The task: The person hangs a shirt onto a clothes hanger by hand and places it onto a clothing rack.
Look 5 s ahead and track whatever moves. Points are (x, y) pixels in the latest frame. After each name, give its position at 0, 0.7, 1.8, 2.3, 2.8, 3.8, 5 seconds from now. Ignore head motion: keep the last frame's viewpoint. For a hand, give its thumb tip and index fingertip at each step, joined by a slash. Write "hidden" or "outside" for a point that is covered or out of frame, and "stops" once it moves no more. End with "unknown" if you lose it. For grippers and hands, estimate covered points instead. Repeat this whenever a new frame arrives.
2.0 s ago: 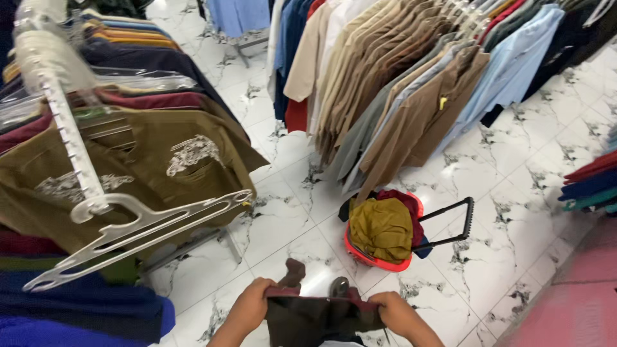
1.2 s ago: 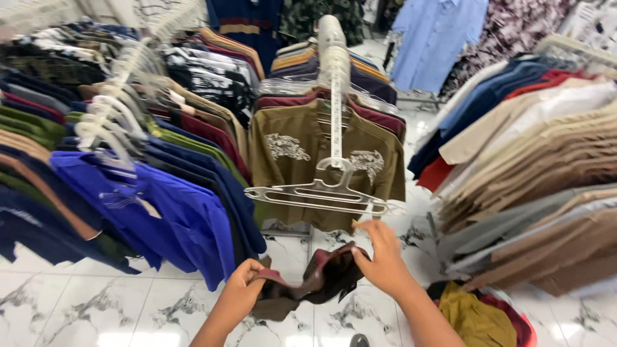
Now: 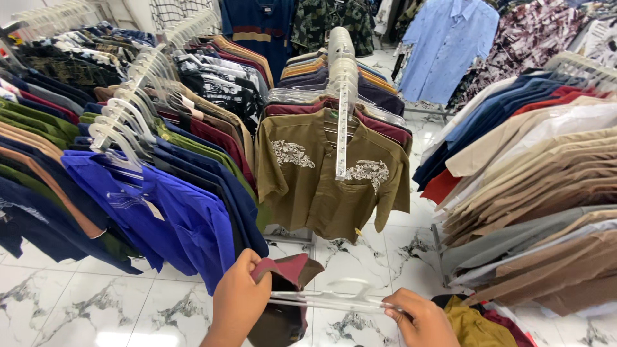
brown shirt with maroon trim: (281, 301) (311, 308) (299, 321) (324, 331) (313, 323) (334, 306) (469, 258)
clear plastic hanger: (337, 300) (345, 298) (329, 285) (327, 302) (329, 318) (349, 291) (463, 299)
left hand: (261, 276)/(260, 276) (314, 285)/(313, 265) (255, 301)/(238, 310) (252, 311)/(241, 313) (243, 326)/(238, 315) (282, 303)/(287, 289) (389, 257)/(419, 247)
right hand: (386, 306)/(384, 309) (384, 322)/(377, 312) (392, 292)/(381, 292) (386, 299)/(384, 294) (412, 304)/(395, 291) (399, 294)/(392, 296) (514, 308)/(507, 287)

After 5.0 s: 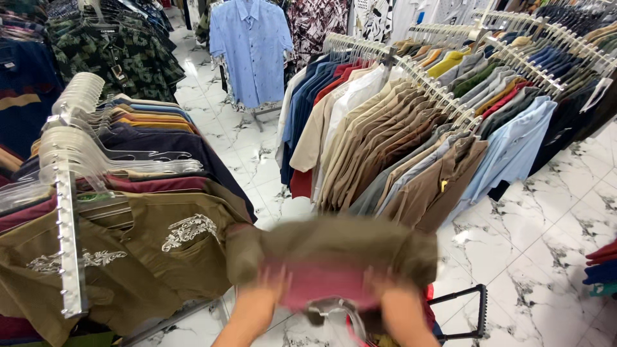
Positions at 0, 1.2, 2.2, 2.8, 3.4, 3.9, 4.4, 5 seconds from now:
brown shirt with maroon trim: (330, 258) outside (170, 340) outside outside outside outside outside
clear plastic hanger: (333, 310) (146, 328) (125, 329) stops
left hand: (264, 299)/(287, 270) outside outside outside outside outside outside outside
right hand: (375, 288)/(365, 270) (235, 285)/(201, 279) (261, 340)/(243, 331) (197, 335)/(206, 312) outside outside outside outside

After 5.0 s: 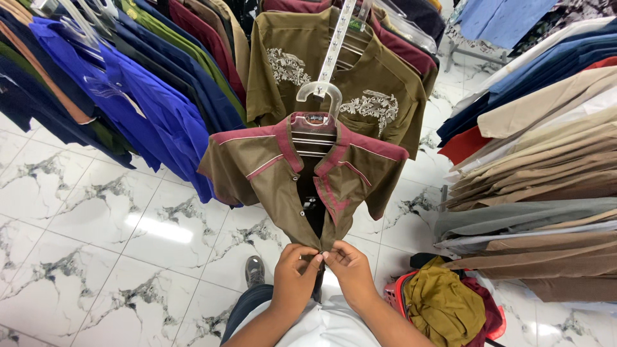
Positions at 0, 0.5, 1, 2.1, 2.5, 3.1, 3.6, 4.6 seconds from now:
left hand: (319, 256)/(319, 255) (317, 246)/(319, 244) (320, 243)/(321, 244) (316, 247)/(322, 251) (310, 244)/(314, 249) (314, 240)/(311, 250) (325, 239)/(327, 240) (317, 234)/(320, 246)
right hand: (323, 255)/(325, 247) (331, 245)/(332, 240) (330, 241)/(332, 235) (321, 249)/(320, 243) (320, 248)/(320, 245) (325, 246)/(327, 248) (332, 241)/(332, 244) (327, 245)/(330, 247)

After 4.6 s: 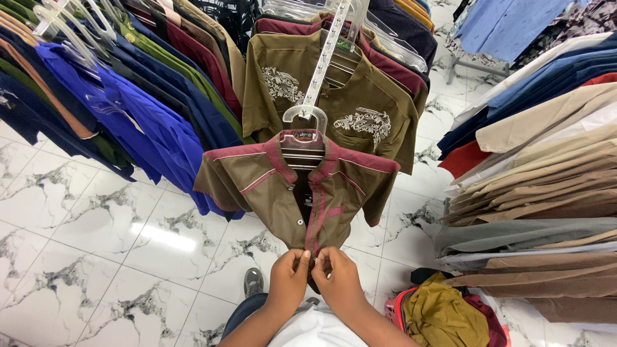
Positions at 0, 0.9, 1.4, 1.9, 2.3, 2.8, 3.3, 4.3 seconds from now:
brown shirt with maroon trim: (300, 197) (295, 200) (300, 201) (305, 209) (304, 212) (302, 203) stops
left hand: (307, 252)/(310, 264) (308, 275)/(305, 283) (291, 232)/(291, 233) (300, 255)/(307, 247) (308, 261)/(308, 257) (302, 255)/(303, 256) (308, 258)/(308, 257) (299, 254)/(305, 256)
right hand: (317, 264)/(319, 266) (325, 248)/(329, 226) (334, 247)/(331, 239) (337, 246)/(338, 243) (319, 250)/(319, 249) (317, 252)/(315, 256) (319, 257)/(317, 257) (309, 259)/(310, 255)

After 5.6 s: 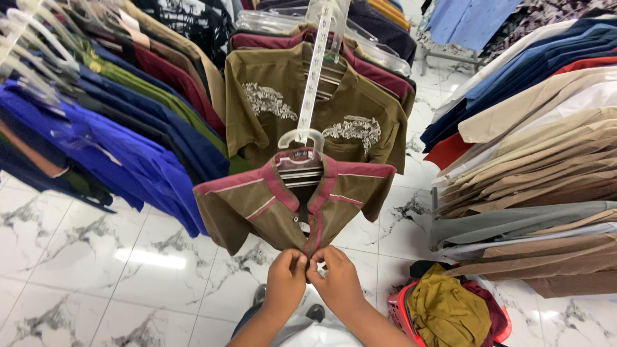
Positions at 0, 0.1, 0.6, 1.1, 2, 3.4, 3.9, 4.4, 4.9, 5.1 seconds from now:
brown shirt with maroon trim: (301, 210) (299, 209) (293, 215) (285, 217) (288, 192) (284, 216) (280, 209) stops
left hand: (303, 257)/(301, 268) (306, 256)/(305, 262) (288, 247)/(287, 250) (281, 260)/(281, 262) (273, 231)/(277, 234) (275, 228)/(267, 219) (278, 233)/(263, 224) (277, 230)/(277, 228) (279, 228)/(282, 230) (279, 230)/(283, 232)
right hand: (314, 262)/(317, 264) (313, 259)/(315, 260) (297, 254)/(295, 252) (298, 245)/(314, 226) (313, 203)/(318, 189) (305, 230)/(316, 228) (293, 229)/(293, 226) (296, 230)/(297, 225) (293, 238)/(295, 234) (292, 238)/(294, 234)

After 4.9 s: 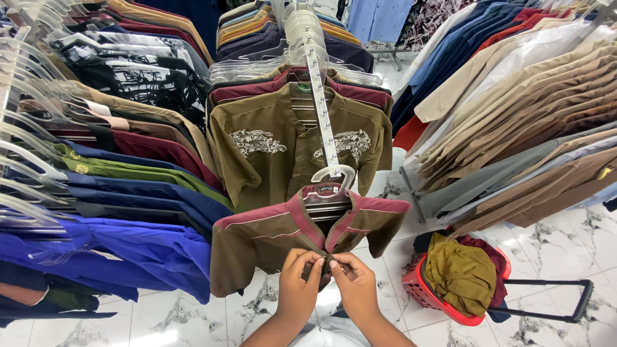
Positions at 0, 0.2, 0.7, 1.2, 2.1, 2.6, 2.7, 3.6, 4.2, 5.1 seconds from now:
brown shirt with maroon trim: (310, 239) (311, 239) (313, 239) (314, 241) (313, 243) (312, 235) (312, 235) (307, 241) (303, 230) (308, 264)
left hand: (320, 260)/(321, 260) (321, 261)/(324, 262) (321, 260)/(323, 260) (322, 261)/(324, 259) (282, 224)/(279, 213) (254, 229)/(250, 218) (250, 232)/(245, 218) (233, 296)/(234, 303) (247, 263)/(241, 265) (223, 288)/(235, 288)
right hand: (332, 263)/(331, 259) (332, 264)/(331, 259) (330, 264)/(328, 262) (326, 264)/(326, 264) (362, 224)/(367, 207) (375, 227)/(383, 221) (376, 229)/(384, 222) (382, 259)/(378, 258) (342, 234)/(342, 228) (389, 249)/(382, 258)

